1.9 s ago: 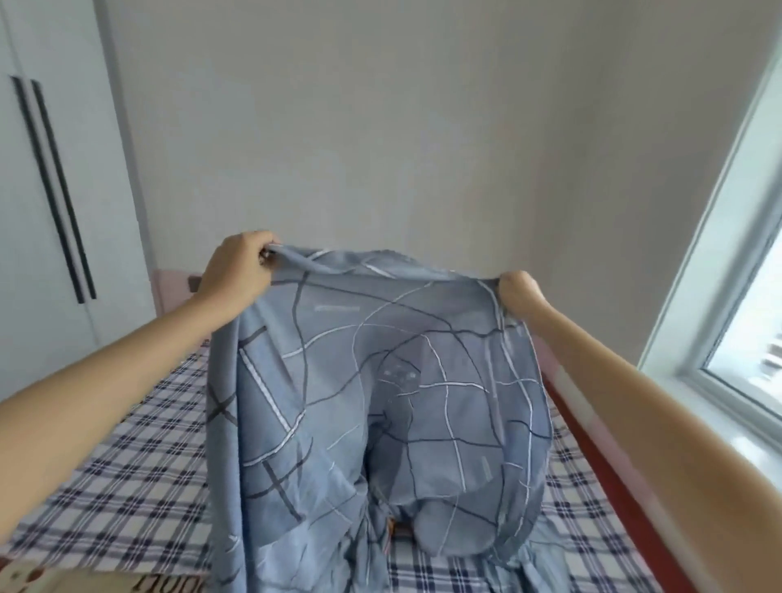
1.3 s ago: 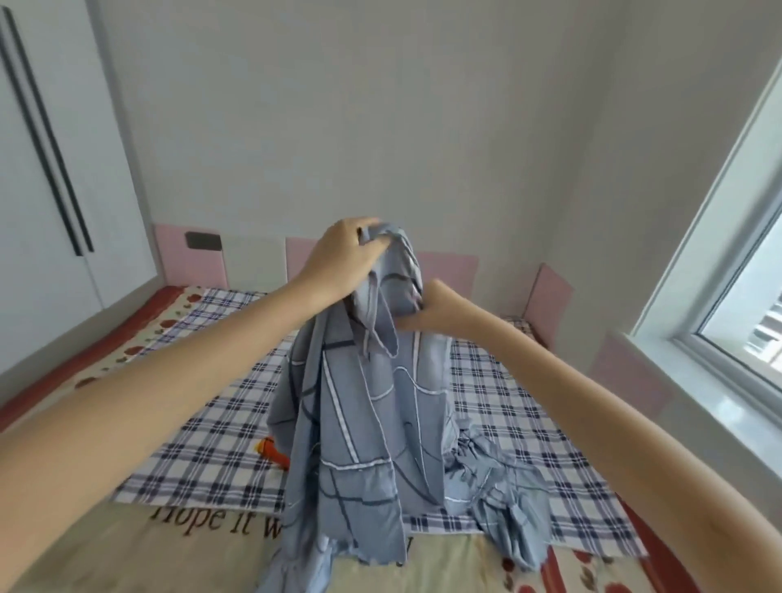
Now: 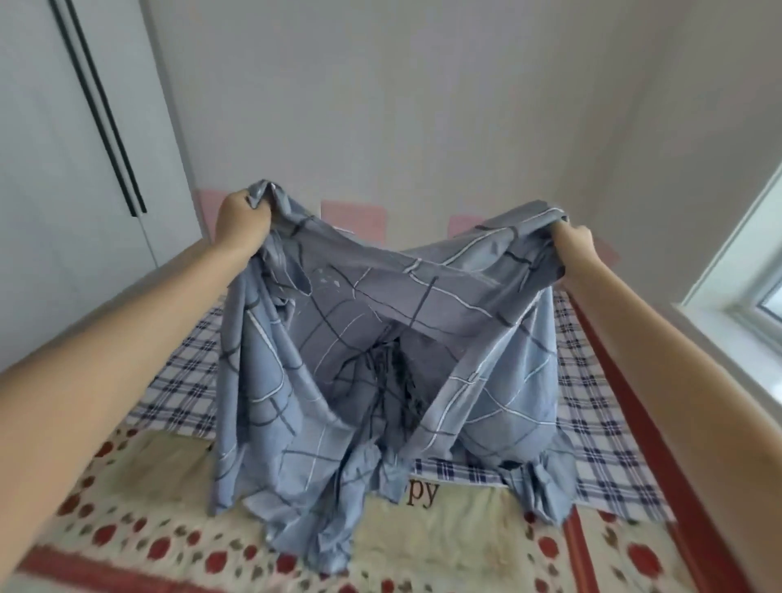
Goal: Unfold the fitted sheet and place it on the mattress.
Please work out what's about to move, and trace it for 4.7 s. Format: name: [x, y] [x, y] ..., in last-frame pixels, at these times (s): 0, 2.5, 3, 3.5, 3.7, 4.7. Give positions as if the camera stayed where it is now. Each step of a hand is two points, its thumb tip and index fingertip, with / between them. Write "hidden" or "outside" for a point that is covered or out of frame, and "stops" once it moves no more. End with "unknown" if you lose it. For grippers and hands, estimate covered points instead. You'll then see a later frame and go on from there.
blue-gray grid-patterned fitted sheet: [391, 361] [504, 421] [415, 430] [462, 352] [453, 405] [519, 507]
left hand: [260, 200]/[265, 208] [532, 488]/[535, 497] [391, 350]/[392, 348] [350, 425]/[352, 427] [370, 394]/[376, 393] [496, 528]/[470, 463]
right hand: [550, 225]/[545, 234] [696, 330]/[685, 323] [414, 375]/[422, 374] [533, 278]/[521, 280] [549, 323]/[549, 326] [543, 500]/[561, 498]

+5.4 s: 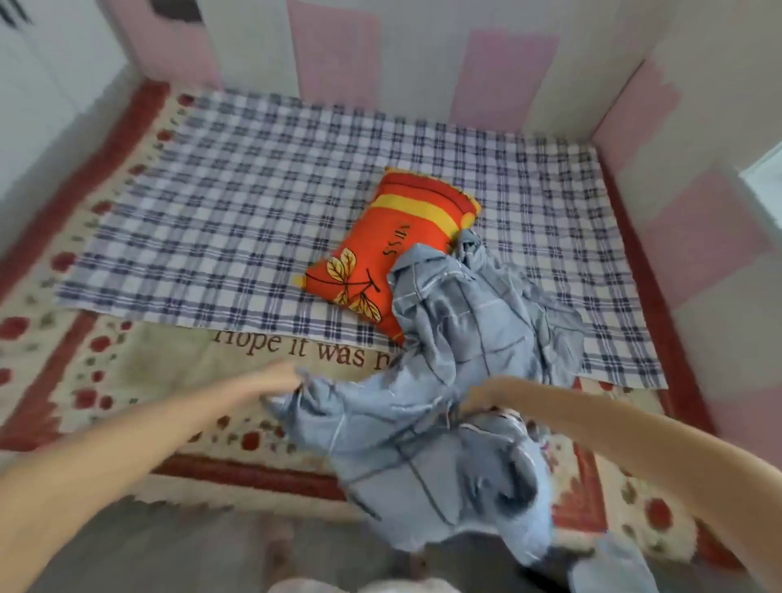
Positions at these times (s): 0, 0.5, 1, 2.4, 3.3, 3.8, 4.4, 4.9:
blue-gray grid-patterned fitted sheet: outside outside outside [326, 372] [332, 401] [330, 196] outside [325, 187]

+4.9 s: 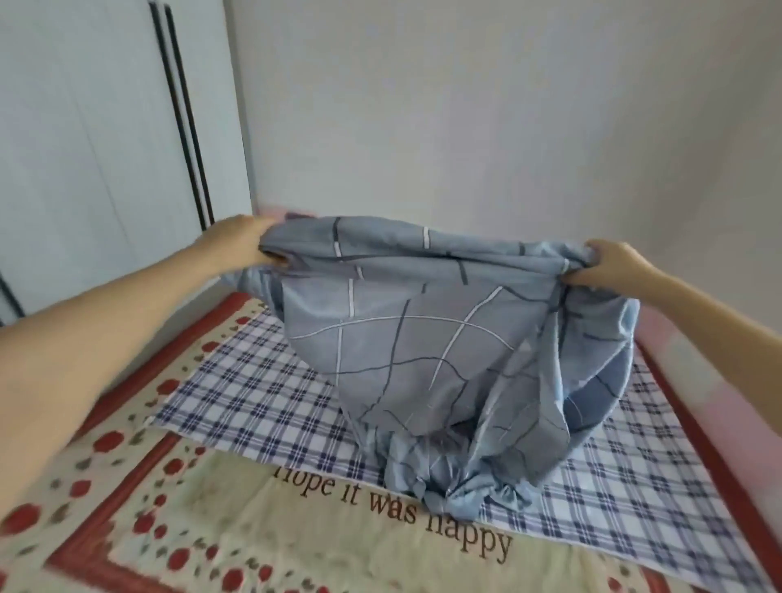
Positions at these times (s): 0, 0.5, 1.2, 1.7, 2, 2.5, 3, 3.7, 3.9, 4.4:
blue-gray grid-patterned fitted sheet: [446, 355] [374, 507] [327, 568] [316, 560] [295, 563] [298, 565] [322, 551] [297, 557] [296, 542] [286, 561]
left hand: [289, 262]/[279, 245] [118, 573]/[156, 562] outside outside [209, 560]/[218, 559] [242, 580]/[235, 592] outside outside outside/[221, 558] [262, 592]/outside
right hand: [564, 276]/[584, 270] outside outside outside outside outside outside/[353, 560] [295, 583]/[288, 572] [266, 547]/[236, 553] [297, 550]/[309, 520]

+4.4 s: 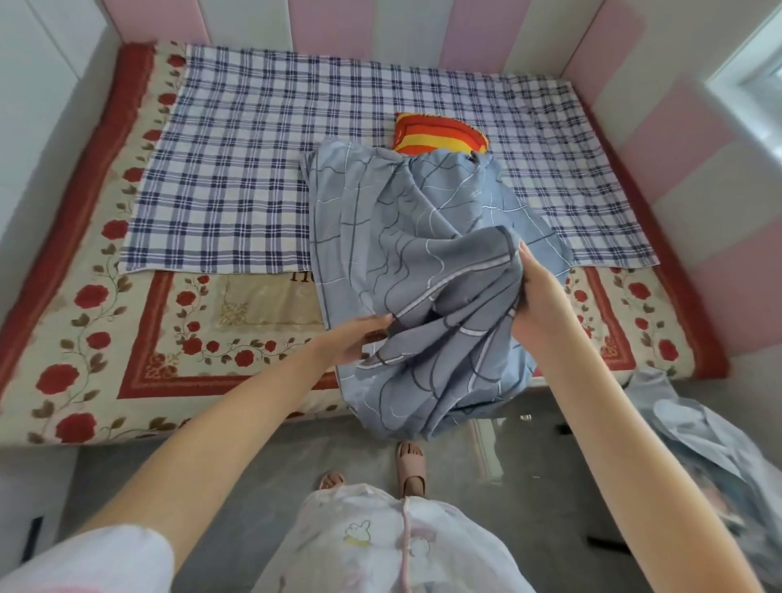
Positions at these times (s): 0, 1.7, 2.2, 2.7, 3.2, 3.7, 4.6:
blue-gray grid-patterned fitted sheet: [434, 281] [424, 201] [449, 93] [371, 246] [360, 220] [115, 162] [150, 358]
left hand: [399, 317]/[399, 325] outside outside [145, 258]/[157, 272] [222, 287]/[238, 296] outside outside
right hand: [503, 240]/[480, 230] [517, 112]/[504, 104] outside [402, 298]/[408, 295] [288, 260]/[308, 254] outside/[91, 3] [77, 307]/[90, 296]

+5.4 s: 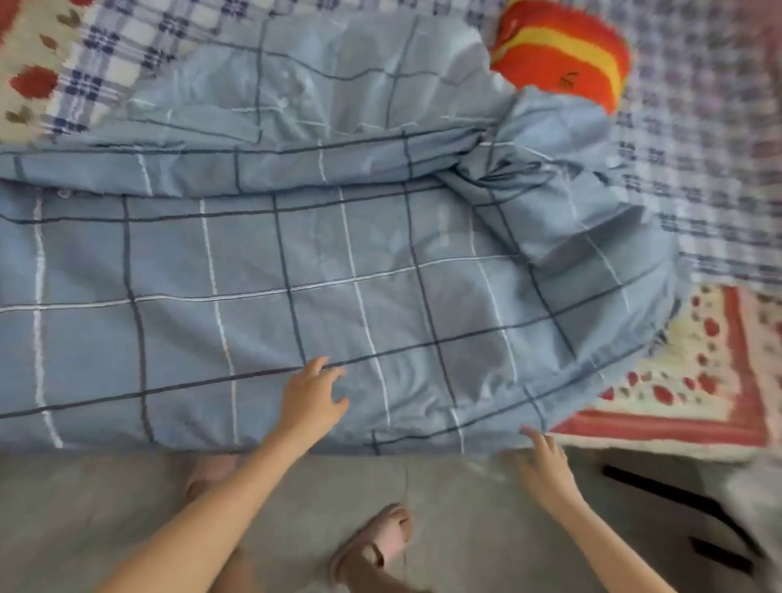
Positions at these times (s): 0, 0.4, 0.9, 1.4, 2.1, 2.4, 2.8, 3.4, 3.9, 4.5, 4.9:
blue-gray grid-patterned fitted sheet: [342, 245] [342, 245] [556, 240] [553, 256] [642, 277] [672, 292] [610, 312] [727, 337] [745, 311] outside outside
left hand: [346, 397]/[344, 370] [531, 373]/[536, 364] [650, 283]/[631, 277] [595, 314]/[564, 278] outside outside [743, 391]/[746, 358] [764, 269]/[760, 272] outside outside outside
right hand: [524, 468]/[523, 438] [644, 403]/[639, 403] [633, 348]/[611, 320] [685, 421]/[659, 406] [749, 361]/[711, 362] outside/[767, 383] outside outside outside outside outside

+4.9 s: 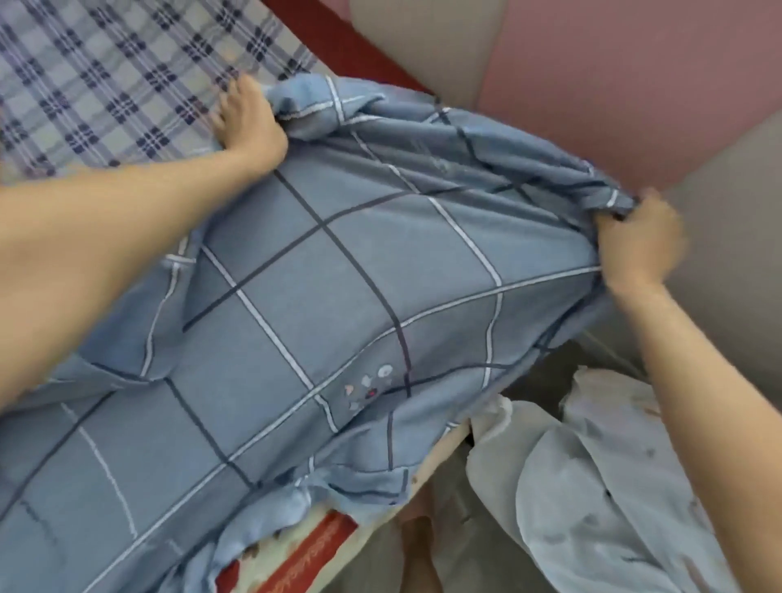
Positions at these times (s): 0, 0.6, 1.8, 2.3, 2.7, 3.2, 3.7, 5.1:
blue-gray grid-patterned fitted sheet: [305, 318] [341, 355] [436, 304] [417, 294] [419, 294] [414, 307] [382, 307] [371, 326]
chair draped with pale laundry: [593, 495] [593, 495] [593, 495] [593, 495] [593, 495] [593, 495] [708, 539] [716, 565]
left hand: [258, 129]/[241, 89] [403, 243]/[388, 194] [473, 145]/[481, 130] [478, 163]/[472, 134] [485, 268]/[497, 227] [484, 267]/[497, 230] [449, 415]/[485, 387] [447, 410]/[479, 385]
right hand: [617, 209]/[635, 212] [483, 354]/[484, 349] [660, 294]/[678, 278] [608, 271]/[591, 279] [599, 282]/[603, 269] [619, 318]/[670, 310] [523, 473]/[546, 460] [559, 476]/[558, 475]

